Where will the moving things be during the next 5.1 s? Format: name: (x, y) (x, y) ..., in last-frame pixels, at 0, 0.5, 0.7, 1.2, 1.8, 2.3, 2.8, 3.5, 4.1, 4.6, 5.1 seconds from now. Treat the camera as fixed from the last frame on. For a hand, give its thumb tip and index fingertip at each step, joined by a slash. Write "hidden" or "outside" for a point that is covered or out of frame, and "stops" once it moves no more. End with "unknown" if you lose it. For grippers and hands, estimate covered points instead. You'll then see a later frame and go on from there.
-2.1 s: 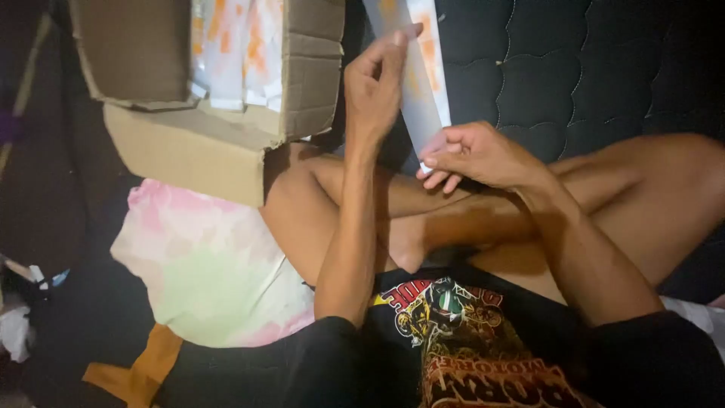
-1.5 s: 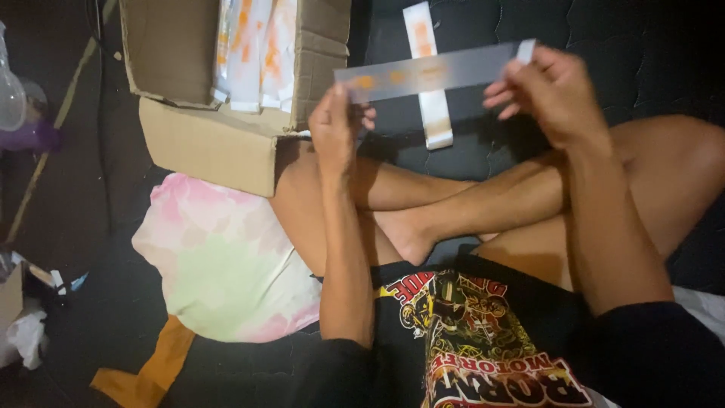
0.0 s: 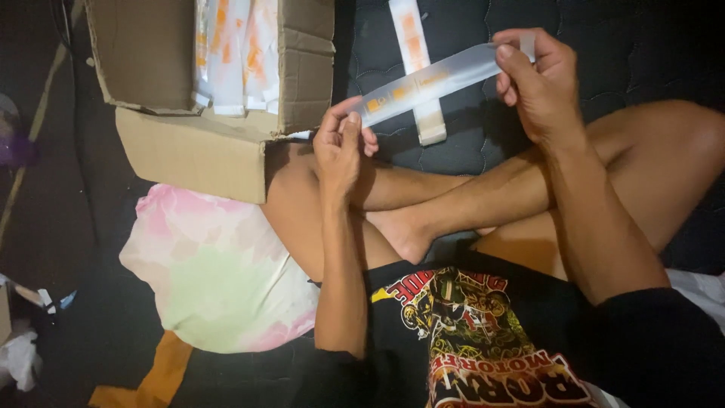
translucent plastic sleeve with orange print: (442, 78) (444, 92) (455, 88) (446, 91) (445, 80) (443, 110) (437, 109) (431, 108) (425, 111) (443, 91) (438, 79)
left hand: (353, 115)/(360, 99) (433, 99)/(427, 78) (406, 112)/(412, 106) (386, 117)/(387, 116) (389, 135)/(385, 105) (415, 140)/(390, 87) (409, 155)/(413, 105) (422, 123)/(428, 118) (423, 132)/(431, 116) (387, 135)/(379, 124) (364, 101)/(354, 101)
right hand: (503, 48)/(497, 37) (479, 74)/(469, 65) (524, 35)/(512, 26) (501, 55)/(492, 52) (510, 55)/(519, 15) (480, 67)/(499, 33) (466, 74)/(479, 59) (477, 73)/(445, 56) (429, 129)/(426, 87) (512, 41)/(510, 42) (526, 46)/(532, 41)

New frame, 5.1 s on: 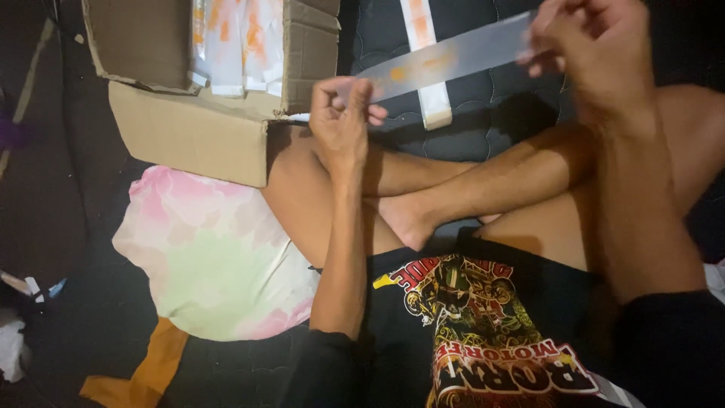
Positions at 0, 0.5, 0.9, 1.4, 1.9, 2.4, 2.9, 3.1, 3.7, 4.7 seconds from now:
translucent plastic sleeve with orange print: (442, 61) (423, 93) (433, 84) (434, 38) (423, 42) stops
left hand: (366, 86)/(355, 86) (405, 68)/(406, 56) (415, 35)/(421, 23) (400, 37)/(396, 28) (411, 44)/(399, 23) (414, 46)/(404, 20) (397, 42)/(388, 14) (275, 4)/outside (307, 69)/(291, 66) (412, 97)/(418, 74)
right hand: (534, 26)/(540, 20) (491, 97)/(475, 46) (444, 93)/(445, 40) (440, 27)/(441, 7) (435, 36)/(436, 19) (440, 36)/(439, 17) (443, 12)/outside (365, 8)/outside (299, 69)/outside (466, 36)/(448, 20)

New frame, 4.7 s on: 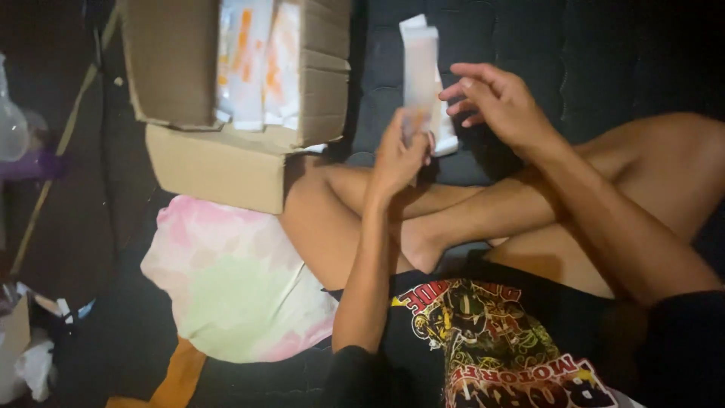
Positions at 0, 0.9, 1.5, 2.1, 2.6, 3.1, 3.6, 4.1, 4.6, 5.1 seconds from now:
translucent plastic sleeve with orange print: (419, 100) (455, 133) (464, 128) (452, 111) (409, 111) (413, 106) (463, 112) (470, 100) (481, 96) (466, 98)
left hand: (422, 137)/(427, 117) (448, 131)/(461, 132) (465, 118)/(480, 118) (449, 107)/(456, 115) (386, 74)/(401, 77) (380, 85)/(392, 40) (467, 118)/(464, 121) (395, 135)/(397, 137) (396, 128)/(399, 123) (385, 134)/(389, 130)
right hand: (467, 86)/(452, 72) (478, 91)/(476, 88) (490, 87)/(478, 99) (477, 96)/(468, 82) (452, 164)/(448, 163) (457, 140)/(450, 125) (475, 106)/(474, 116) (528, 67)/(523, 75) (461, 121)/(460, 132) (493, 91)/(479, 90)

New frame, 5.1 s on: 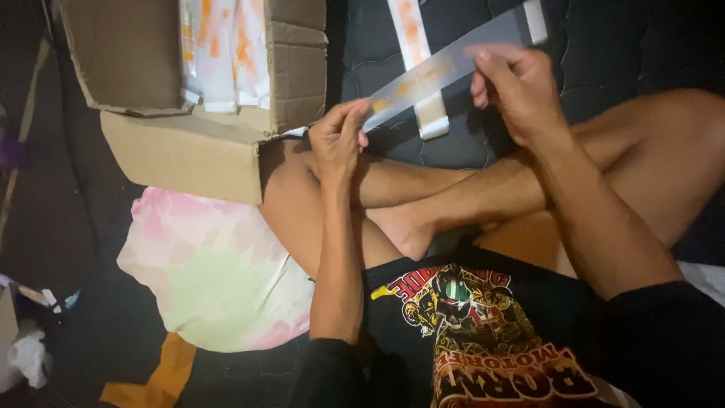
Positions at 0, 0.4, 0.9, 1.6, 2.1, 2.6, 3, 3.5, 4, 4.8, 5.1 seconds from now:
translucent plastic sleeve with orange print: (451, 66) (447, 62) (449, 68) (439, 86) (443, 76) (444, 86) (465, 49) (453, 79) (469, 79) (456, 71) (470, 95)
left hand: (363, 108)/(367, 103) (382, 109)/(385, 108) (370, 102)/(378, 97) (359, 113)/(361, 104) (358, 110)/(359, 102) (351, 109)/(351, 92) (400, 104)/(392, 95) (379, 131)/(375, 122) (445, 100)/(456, 106) (410, 127)/(423, 123) (405, 134)/(427, 125)
right hand: (481, 58)/(465, 55) (480, 62)/(464, 59) (462, 84)/(456, 59) (475, 66)/(464, 61) (484, 54)/(478, 45) (485, 74)/(490, 23) (476, 96)/(444, 47) (494, 43)/(473, 39) (483, 49)/(483, 45) (500, 20)/(481, 41) (467, 49)/(450, 57)

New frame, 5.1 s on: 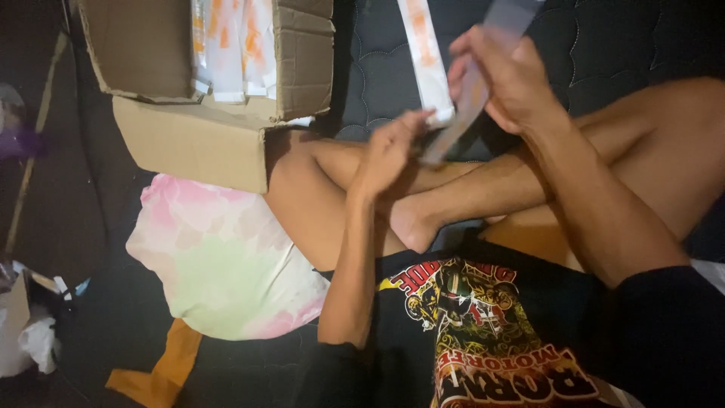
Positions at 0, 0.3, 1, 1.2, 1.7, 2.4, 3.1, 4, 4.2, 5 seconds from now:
translucent plastic sleeve with orange print: (478, 85) (441, 132) (420, 87) (438, 75) (436, 77) (429, 81) (441, 75) (437, 85) (422, 76) (445, 62)
left hand: (411, 125)/(433, 116) (416, 83)/(442, 79) (345, 109)/(349, 94) (358, 110)/(360, 100) (358, 112)/(363, 102) (353, 112)/(361, 98) (365, 119)/(373, 108) (395, 110)/(402, 114) (379, 109)/(386, 104) (401, 103)/(413, 102)
right hand: (476, 37)/(458, 46) (414, 127)/(416, 140) (480, 68)/(479, 67) (504, 39)/(499, 42) (476, 61)/(466, 67) (500, 51)/(490, 41) (516, 45)/(511, 37) (494, 31)/(495, 26) (475, 47)/(467, 21) (437, 82)/(439, 83)

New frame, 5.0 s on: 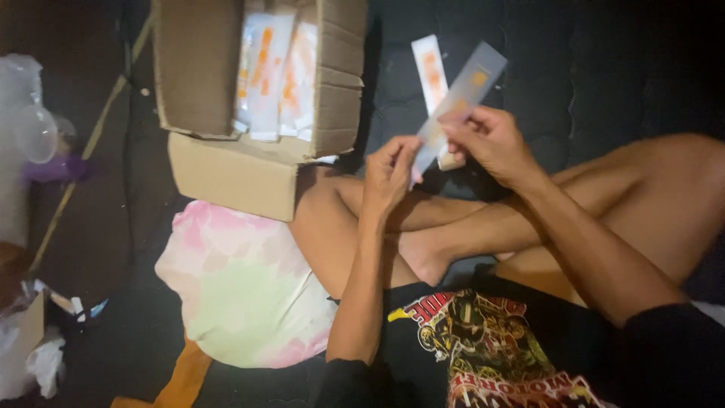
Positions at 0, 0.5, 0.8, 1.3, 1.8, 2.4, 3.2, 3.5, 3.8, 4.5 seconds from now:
translucent plastic sleeve with orange print: (453, 111) (452, 129) (459, 130) (466, 154) (440, 138) (429, 140) (480, 109) (475, 102) (498, 98) (477, 108)
left hand: (414, 144)/(425, 144) (416, 155)/(422, 162) (424, 159)/(433, 164) (460, 160)/(462, 130) (429, 125)/(439, 132) (429, 147)/(431, 143) (440, 153)/(451, 146) (412, 143)/(415, 131) (428, 136)/(432, 125) (417, 154)/(422, 149)
right hand: (446, 127)/(448, 128) (503, 83)/(494, 87) (506, 83)/(499, 86) (491, 93)/(488, 100) (466, 121)/(453, 112) (478, 107)/(470, 87) (511, 77)/(498, 72) (512, 79)/(496, 71) (440, 141)/(430, 121) (508, 83)/(499, 79)

